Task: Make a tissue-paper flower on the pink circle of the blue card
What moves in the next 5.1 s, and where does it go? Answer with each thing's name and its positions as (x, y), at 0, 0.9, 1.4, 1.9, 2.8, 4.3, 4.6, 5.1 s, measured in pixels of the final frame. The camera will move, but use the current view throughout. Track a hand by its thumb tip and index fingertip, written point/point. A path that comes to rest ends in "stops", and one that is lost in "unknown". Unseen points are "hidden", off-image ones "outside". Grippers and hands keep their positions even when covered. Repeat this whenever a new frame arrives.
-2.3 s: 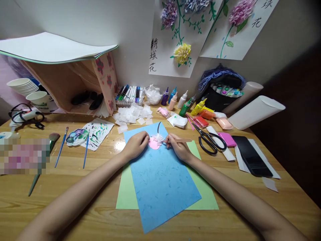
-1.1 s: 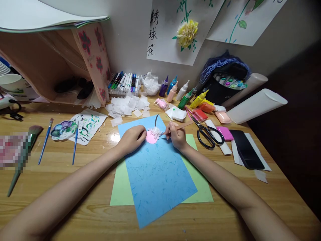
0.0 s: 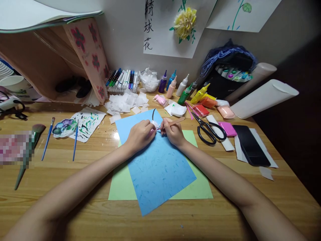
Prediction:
thin peach craft tool: (172, 123) (164, 128) (170, 125) (168, 123) (165, 130) (166, 124) (165, 125) (166, 128)
white tissue square: (115, 118) (110, 118) (111, 117) (151, 128) stops
left hand: (155, 131)/(153, 131) (111, 119)/(107, 120) (106, 115)/(105, 118) (152, 136)/(150, 137) (150, 128)/(147, 133) (140, 120)/(137, 131) stops
right hand: (164, 119)/(162, 129) (156, 124)/(157, 136) (163, 120)/(159, 131) (161, 119)/(158, 127) (156, 126)/(156, 134) (158, 121)/(157, 131) (156, 122)/(156, 131) (156, 125)/(157, 134)

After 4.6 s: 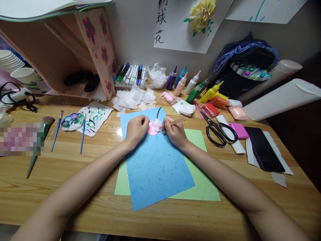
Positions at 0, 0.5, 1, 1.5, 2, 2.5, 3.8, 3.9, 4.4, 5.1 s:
thin peach craft tool: (174, 123) (175, 126) (173, 124) (173, 122) (181, 119) (180, 120) (174, 123) stops
left hand: (148, 117)/(144, 127) (147, 117)/(145, 127) (147, 117)/(144, 127) (147, 118)/(144, 127) (144, 113)/(143, 123) (138, 106)/(137, 107) (156, 130)/(156, 129) (156, 129)/(156, 128) (157, 127)/(156, 126) (157, 128)/(156, 125)
right hand: (165, 119)/(164, 129) (165, 122)/(164, 132) (164, 120)/(163, 129) (164, 119)/(163, 129) (176, 112)/(170, 124) (174, 114)/(168, 125) (166, 119)/(163, 128) (170, 119)/(165, 128) (163, 122)/(163, 132) (164, 121)/(164, 131)

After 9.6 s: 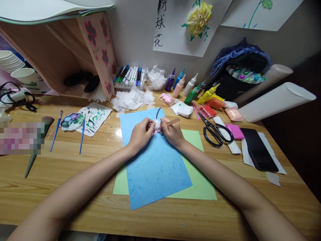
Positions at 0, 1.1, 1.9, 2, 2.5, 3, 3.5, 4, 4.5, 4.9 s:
thin peach craft tool: (171, 123) (179, 116) (185, 117) (178, 124) (174, 126) (173, 133) (170, 128) (172, 126) (170, 122) (172, 123)
white tissue square: hidden hidden (136, 103) (142, 107) (156, 126) stops
left hand: (155, 124)/(155, 127) (141, 113)/(142, 115) (134, 101)/(133, 104) (140, 107)/(139, 110) (156, 133)/(155, 134) (156, 130)/(155, 131) (156, 129)/(156, 129) (153, 124)/(153, 126) stops
right hand: (161, 120)/(161, 130) (175, 110)/(170, 122) (179, 112)/(172, 123) (174, 116)/(169, 128) (164, 123)/(163, 131) (163, 129)/(162, 136) (160, 124)/(162, 133) (162, 123)/(162, 132) stops

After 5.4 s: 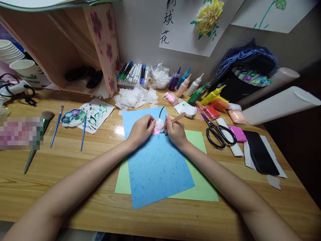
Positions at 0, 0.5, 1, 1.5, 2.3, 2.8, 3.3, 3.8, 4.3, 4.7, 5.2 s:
blue card with pink circle: (155, 155) (155, 155) (155, 155) (155, 155) (155, 155) (155, 159) (162, 162) (167, 163) (159, 150) (155, 144) (155, 144)
thin peach craft tool: (174, 120) (174, 123) (173, 123) (174, 121) (184, 120) (187, 119) (191, 119) (214, 112) (181, 116) (180, 115) (178, 114)
left hand: (155, 122)/(155, 124) (155, 122)/(155, 124) (155, 122)/(155, 125) (155, 122)/(155, 125) (155, 121)/(154, 124) (140, 117)/(136, 109) (142, 128)/(136, 121) (138, 133)/(129, 132) (123, 130)/(116, 139) (151, 107)/(150, 106) (150, 127)/(146, 130)
right hand: (166, 117)/(165, 128) (166, 120)/(165, 130) (165, 120)/(165, 130) (165, 118)/(165, 129) (176, 114)/(170, 126) (183, 111)/(175, 124) (186, 112)/(179, 123) (208, 103)/(194, 115) (178, 109)/(171, 122) (176, 108)/(169, 121) (174, 106)/(166, 119)

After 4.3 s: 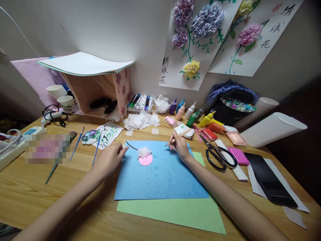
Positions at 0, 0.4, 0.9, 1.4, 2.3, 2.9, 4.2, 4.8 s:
blue card with pink circle: (160, 169) (157, 162) stops
thin peach craft tool: (179, 137) (178, 136) (176, 135) (165, 147) (161, 144) (152, 132) (168, 129) (160, 122)
white tissue square: hidden hidden (155, 151) (149, 147) (145, 144) (144, 142) hidden hidden
left hand: (130, 148)/(124, 155) (154, 129)/(154, 128) (152, 146)/(149, 148) (147, 146)/(146, 149) (129, 134)/(131, 134) (130, 136)/(132, 136) stops
right hand: (175, 131)/(170, 142) (173, 130)/(169, 141) (172, 128)/(167, 140) (155, 146)/(154, 151) (152, 143)/(152, 150) (146, 134)/(148, 141) (159, 127)/(157, 133) (156, 119)/(158, 119)

